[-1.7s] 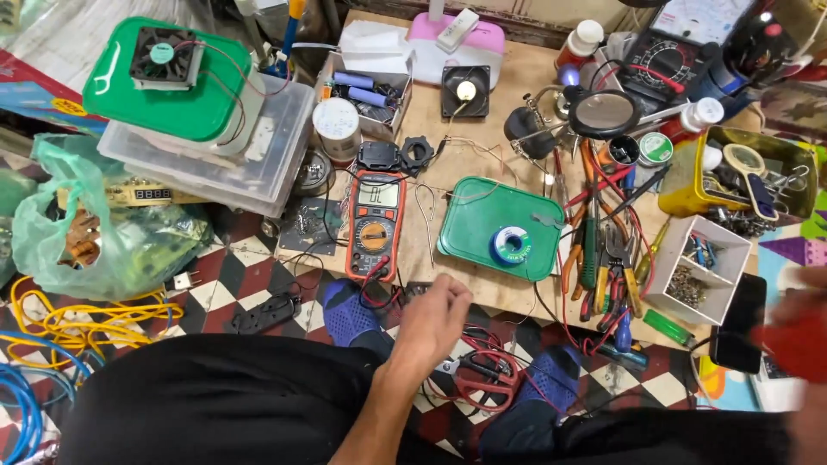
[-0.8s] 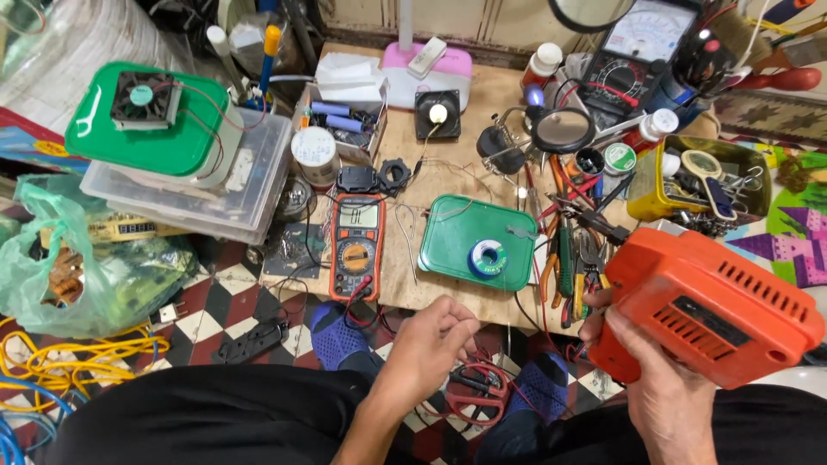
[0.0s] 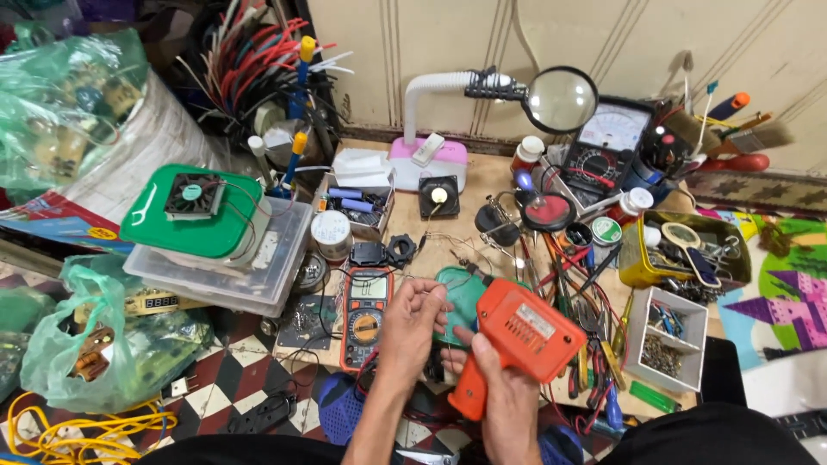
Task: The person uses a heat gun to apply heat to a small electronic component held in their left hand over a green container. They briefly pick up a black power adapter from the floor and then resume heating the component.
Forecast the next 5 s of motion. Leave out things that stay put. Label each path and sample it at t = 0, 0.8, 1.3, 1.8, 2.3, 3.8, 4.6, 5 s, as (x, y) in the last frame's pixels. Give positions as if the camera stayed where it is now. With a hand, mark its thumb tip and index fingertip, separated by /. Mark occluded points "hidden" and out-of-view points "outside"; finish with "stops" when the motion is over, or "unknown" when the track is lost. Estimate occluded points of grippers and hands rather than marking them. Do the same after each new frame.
orange soldering gun: (523, 333) (543, 310) (531, 312) (519, 305) (534, 296) (534, 354) stops
thin strand of solder wire: (439, 310) (463, 315) (468, 321) (468, 327) (468, 332) (441, 321) stops
left hand: (444, 292)/(444, 292) (464, 308)/(452, 282) (469, 328)/(439, 275) (464, 337)/(458, 295) (468, 347)/(467, 324) (434, 317)/(435, 321) stops
right hand: (478, 337)/(469, 323) (495, 315)/(501, 304) (483, 326)/(489, 306) (469, 327)/(475, 317) (484, 318)/(490, 320) (496, 367)/(495, 370) (492, 369)/(488, 379) (492, 370)/(490, 376)

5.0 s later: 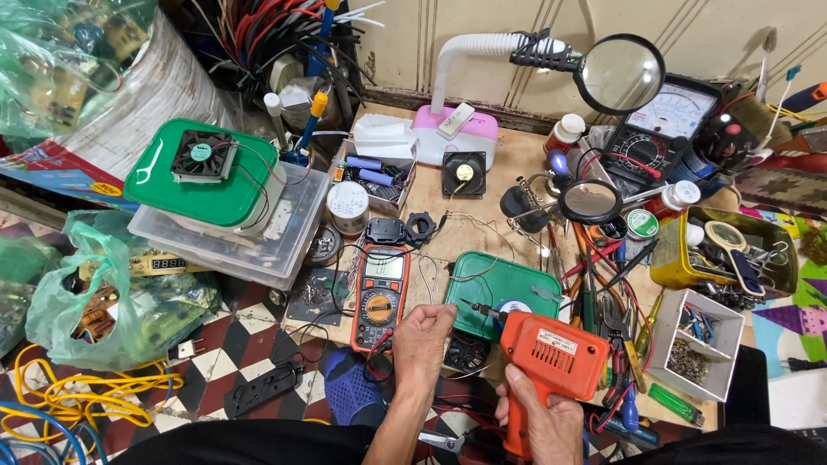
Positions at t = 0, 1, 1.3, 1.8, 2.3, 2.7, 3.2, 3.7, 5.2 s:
orange soldering gun: (550, 358) (550, 359) (552, 358) (548, 360) (548, 360) (549, 359) (551, 358) (551, 359) (593, 339)
thin strand of solder wire: (459, 305) (458, 306) (459, 306) (458, 308) (459, 307) (459, 307) (460, 307) (462, 307) (443, 281)
left hand: (454, 308)/(453, 311) (453, 309)/(454, 312) (456, 310)/(456, 311) (457, 310)/(456, 312) (457, 311)/(458, 313) (458, 311)/(457, 314) (458, 310)/(458, 314) (458, 311)/(459, 312) (432, 289)/(433, 283)
right hand: (511, 368)/(507, 374) (510, 368)/(504, 378) (512, 369)/(503, 380) (508, 371)/(503, 377) (509, 370)/(500, 386) (509, 370)/(501, 385) (512, 369)/(501, 382) (512, 368)/(501, 386) (548, 343)/(540, 339)

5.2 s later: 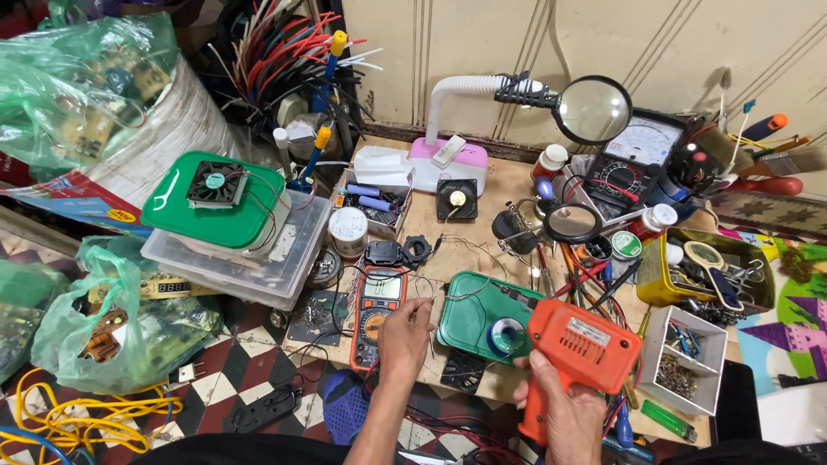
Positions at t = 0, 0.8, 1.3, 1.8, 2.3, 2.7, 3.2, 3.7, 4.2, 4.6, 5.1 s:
orange soldering gun: (579, 349) (541, 339) (529, 337) (528, 328) (517, 303) (512, 316) (517, 320) (519, 325) (523, 329) (519, 341) (515, 341)
right hand: (537, 354)/(530, 351) (503, 350)/(502, 350) (492, 348)/(496, 346) (493, 346)/(498, 342) (489, 328)/(490, 343) (487, 342)/(493, 368) (489, 344)/(495, 372) (490, 347)/(494, 363) (490, 349)/(494, 343) (486, 363)/(492, 365) (484, 362)/(501, 339)

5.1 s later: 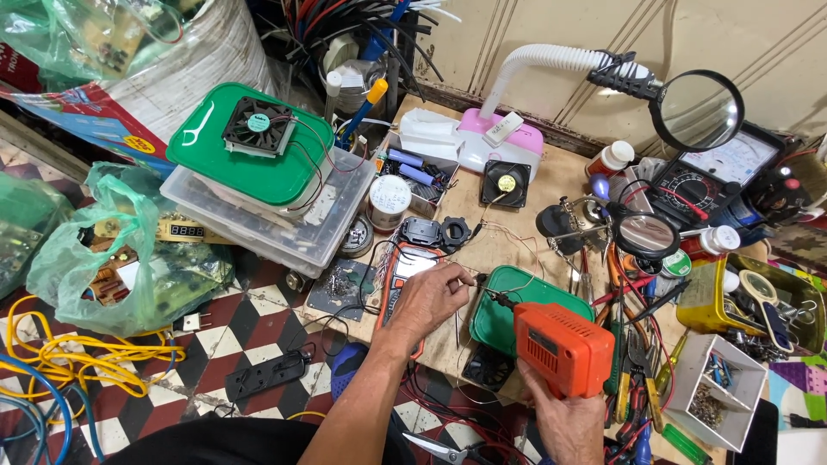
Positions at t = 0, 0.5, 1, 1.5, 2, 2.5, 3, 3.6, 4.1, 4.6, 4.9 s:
orange soldering gun: (562, 349) (572, 344) (590, 360) (595, 371) (590, 382) (575, 373) (577, 372) stops
thin strand of solder wire: (476, 282) (475, 282) (492, 285) (511, 310) (503, 296) (491, 293) (488, 292) stops
left hand: (460, 292)/(470, 288) (461, 292)/(469, 290) (480, 288)/(481, 290) (499, 313)/(499, 312) (491, 305)/(493, 303) (479, 299)/(482, 301) (473, 300)/(476, 302) (473, 298)/(476, 295) (468, 291)/(478, 292) (478, 295)/(484, 293) (475, 289)/(481, 287)
right hand: (525, 365)/(543, 343) (533, 357)/(535, 353) (547, 362)/(553, 357) (553, 371)/(562, 362) (550, 384)/(552, 374) (535, 378)/(546, 364) (533, 377)/(557, 359) (530, 377)/(557, 356) (533, 372)/(561, 351) (529, 373)/(550, 357) (534, 371)/(550, 359)

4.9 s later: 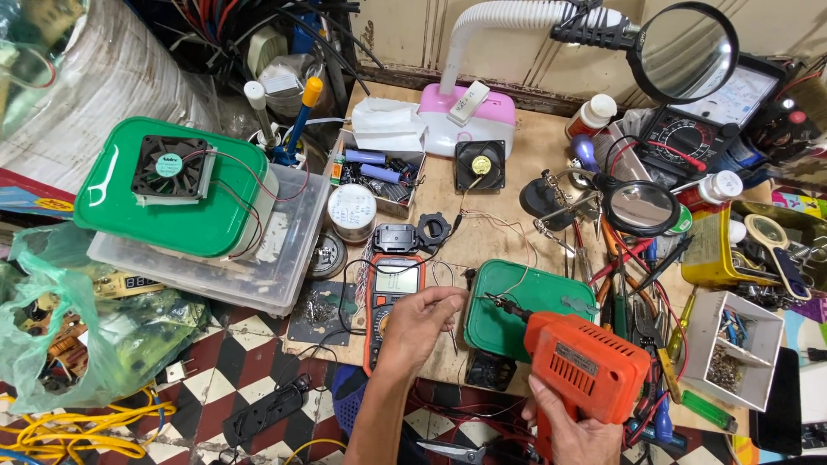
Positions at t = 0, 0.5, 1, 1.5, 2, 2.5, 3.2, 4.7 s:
right hand: (536, 378)/(552, 359) (540, 378)/(561, 351) (543, 381)/(557, 358) (536, 377)/(551, 357) (534, 383)/(557, 356) (531, 388)/(587, 348) (531, 382)/(590, 336) (525, 375)/(551, 354)

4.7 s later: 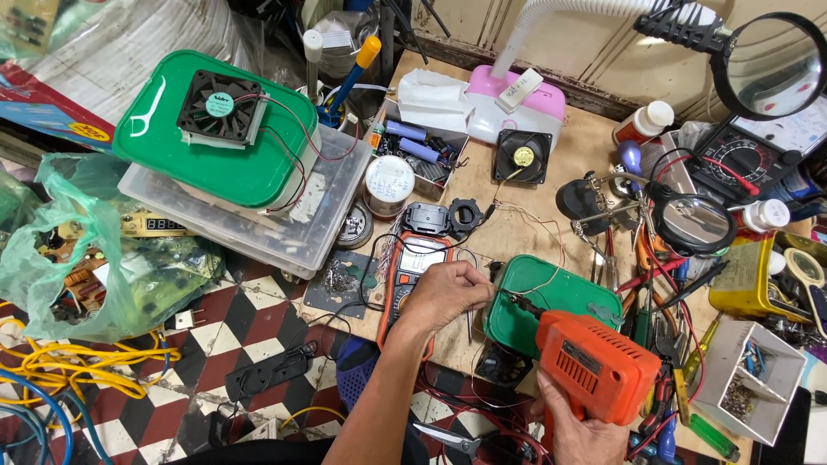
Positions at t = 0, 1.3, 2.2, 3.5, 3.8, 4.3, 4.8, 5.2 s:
orange soldering gun: (594, 367) (593, 368) (594, 367) (615, 373) (600, 369) (595, 367) stops
right hand: (543, 374)/(573, 357) (542, 373)/(558, 364) (542, 373)/(567, 359) (559, 371)/(581, 359) (546, 375)/(572, 355) (545, 372)/(568, 351) (545, 372)/(557, 365) (545, 371)/(560, 359)

